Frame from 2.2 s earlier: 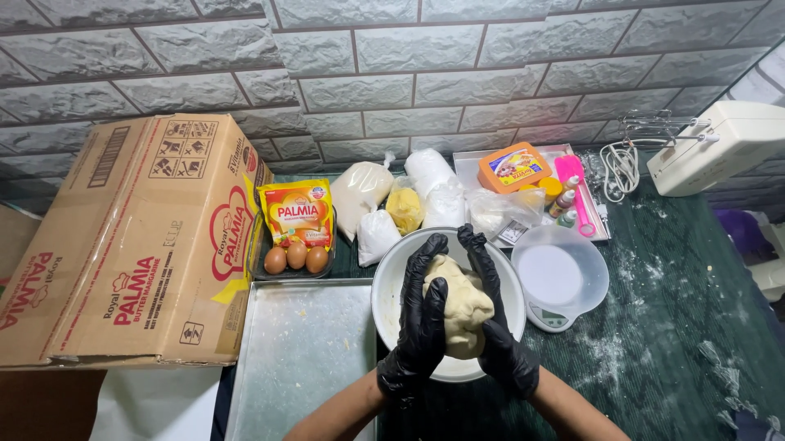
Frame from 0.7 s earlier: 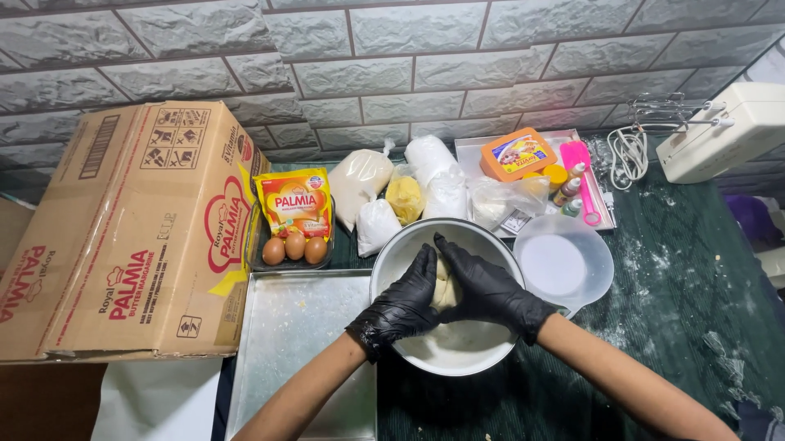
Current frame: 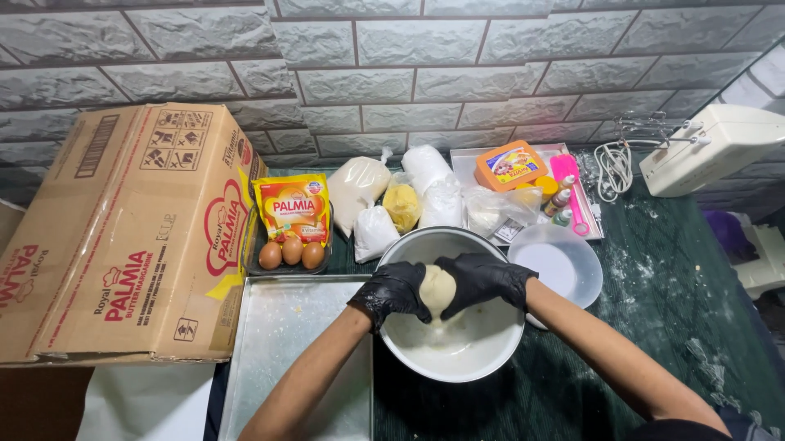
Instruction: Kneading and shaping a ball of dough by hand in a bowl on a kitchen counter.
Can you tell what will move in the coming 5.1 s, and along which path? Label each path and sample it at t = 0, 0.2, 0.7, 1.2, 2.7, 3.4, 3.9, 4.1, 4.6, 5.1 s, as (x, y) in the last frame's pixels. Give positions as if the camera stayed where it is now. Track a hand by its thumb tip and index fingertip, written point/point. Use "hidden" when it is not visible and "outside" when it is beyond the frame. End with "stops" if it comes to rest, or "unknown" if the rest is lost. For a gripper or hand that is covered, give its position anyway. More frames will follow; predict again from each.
pale ball of dough: (438, 292) (438, 292) (444, 291) (439, 297) (447, 319) (449, 313) (448, 297) (448, 320) (447, 307) (448, 317)
left hand: (431, 319)/(421, 270) (432, 322)/(422, 275) (438, 326)/(426, 264) (428, 335)/(417, 267) (441, 366)/(430, 284) (425, 349)/(428, 281) (446, 331)/(431, 268) (445, 352)/(430, 292) (442, 345)/(429, 279) (448, 350)/(428, 281)
right hand: (445, 325)/(438, 271) (442, 330)/(436, 277) (455, 325)/(444, 268) (448, 332)/(437, 262) (456, 343)/(434, 279) (456, 345)/(444, 276) (456, 329)/(452, 276) (463, 343)/(456, 297) (458, 341)/(443, 279) (454, 347)/(450, 287)

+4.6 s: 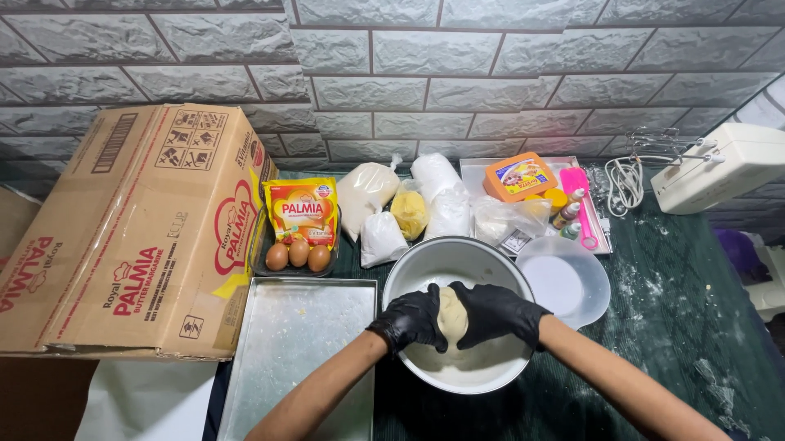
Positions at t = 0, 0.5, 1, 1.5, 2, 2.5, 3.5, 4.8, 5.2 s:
left hand: (445, 355)/(435, 288) (451, 360)/(433, 290) (456, 364)/(447, 325) (437, 345)/(437, 308) (450, 360)/(435, 283) (434, 358)/(435, 289) (451, 347)/(439, 280) (446, 339)/(438, 290) (444, 345)/(435, 290)
right hand: (461, 352)/(448, 289) (457, 358)/(455, 297) (465, 362)/(450, 307) (452, 343)/(439, 291) (458, 356)/(434, 289) (465, 368)/(449, 283) (459, 351)/(450, 291) (460, 352)/(454, 290) (460, 340)/(450, 283)

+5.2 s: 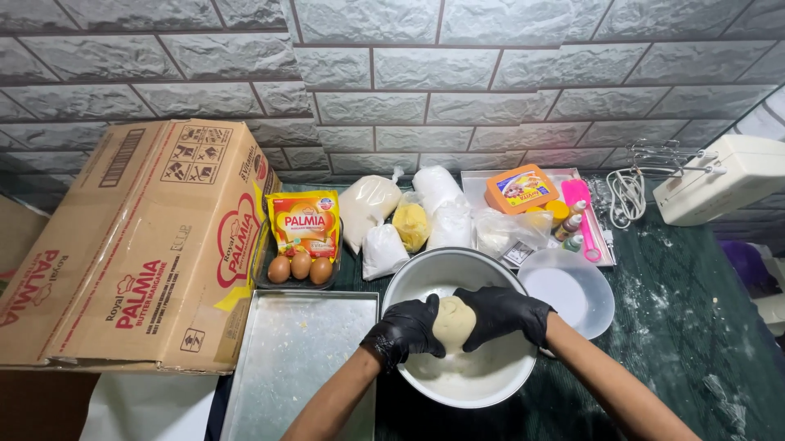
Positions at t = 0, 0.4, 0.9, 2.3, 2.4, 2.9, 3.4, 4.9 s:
pale ball of dough: (453, 323) (455, 342) (459, 347) (455, 338) (454, 340) (453, 331) (454, 353) (451, 338)
left hand: (445, 359)/(436, 304) (445, 377)/(438, 305) (449, 381)/(439, 350) (447, 386)/(432, 320) (443, 381)/(428, 313) (462, 371)/(436, 304) (449, 372)/(438, 322) (445, 380)/(430, 296)
right hand: (461, 355)/(451, 296) (472, 366)/(457, 305) (474, 372)/(459, 337) (457, 379)/(451, 307) (454, 379)/(446, 307) (457, 374)/(447, 304) (465, 366)/(459, 310) (457, 382)/(455, 291)

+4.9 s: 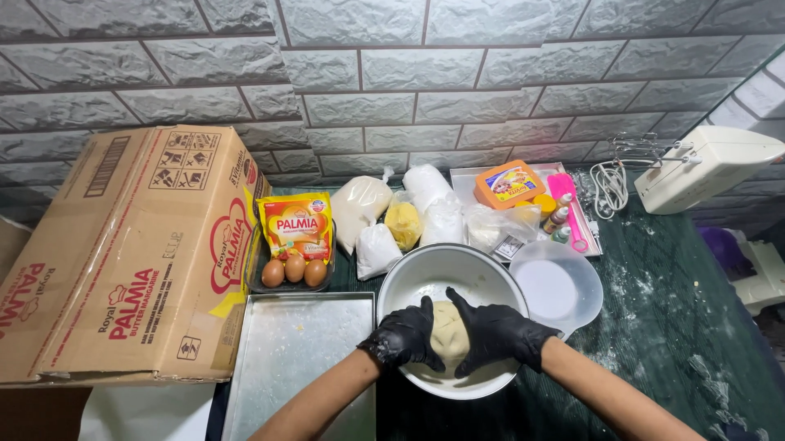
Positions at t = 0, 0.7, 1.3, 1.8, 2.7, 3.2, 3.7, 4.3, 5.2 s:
pale ball of dough: (449, 334) (452, 328) (453, 326) (456, 332) (452, 333) (452, 332) (459, 329) (446, 292) (474, 290)
left hand: (445, 376)/(426, 295) (452, 334)/(425, 300) (448, 348)/(427, 292) (456, 360)/(433, 307) (442, 372)/(432, 301) (451, 336)/(433, 298) (465, 339)/(442, 318) (433, 282)/(421, 265) (459, 304)/(430, 271)
right hand: (457, 377)/(451, 289) (461, 351)/(450, 291) (457, 342)/(454, 304) (463, 364)/(451, 325) (465, 372)/(451, 292) (462, 353)/(461, 334) (461, 355)/(458, 310) (470, 324)/(468, 246) (517, 273)/(507, 266)

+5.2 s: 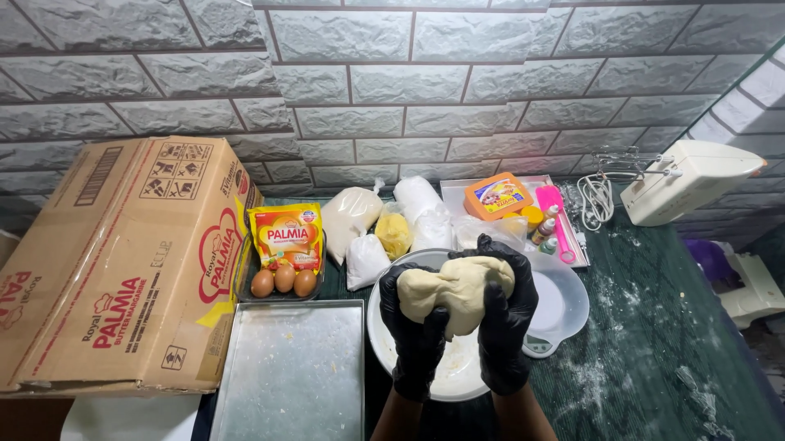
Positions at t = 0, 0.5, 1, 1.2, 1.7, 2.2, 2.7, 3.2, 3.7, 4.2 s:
pale ball of dough: (455, 293) (460, 302) (464, 296) (463, 286) (434, 301) (471, 276) (463, 298) (457, 286) stops
left hand: (439, 306)/(414, 274) (459, 304)/(427, 276) (426, 281)/(397, 254) (432, 264)/(411, 250) (439, 302)/(413, 284) (470, 320)/(424, 243) (421, 275)/(422, 286) (439, 290)/(423, 261) (455, 291)/(439, 266) (457, 292)/(440, 270)
right hand: (496, 277)/(488, 270) (510, 274)/(492, 279) (527, 289)/(513, 295) (527, 267)/(514, 262) (440, 326)/(455, 281) (522, 266)/(521, 250) (509, 269)/(492, 267) (508, 276)/(502, 250) (471, 280)/(459, 261) (469, 279)/(452, 274)

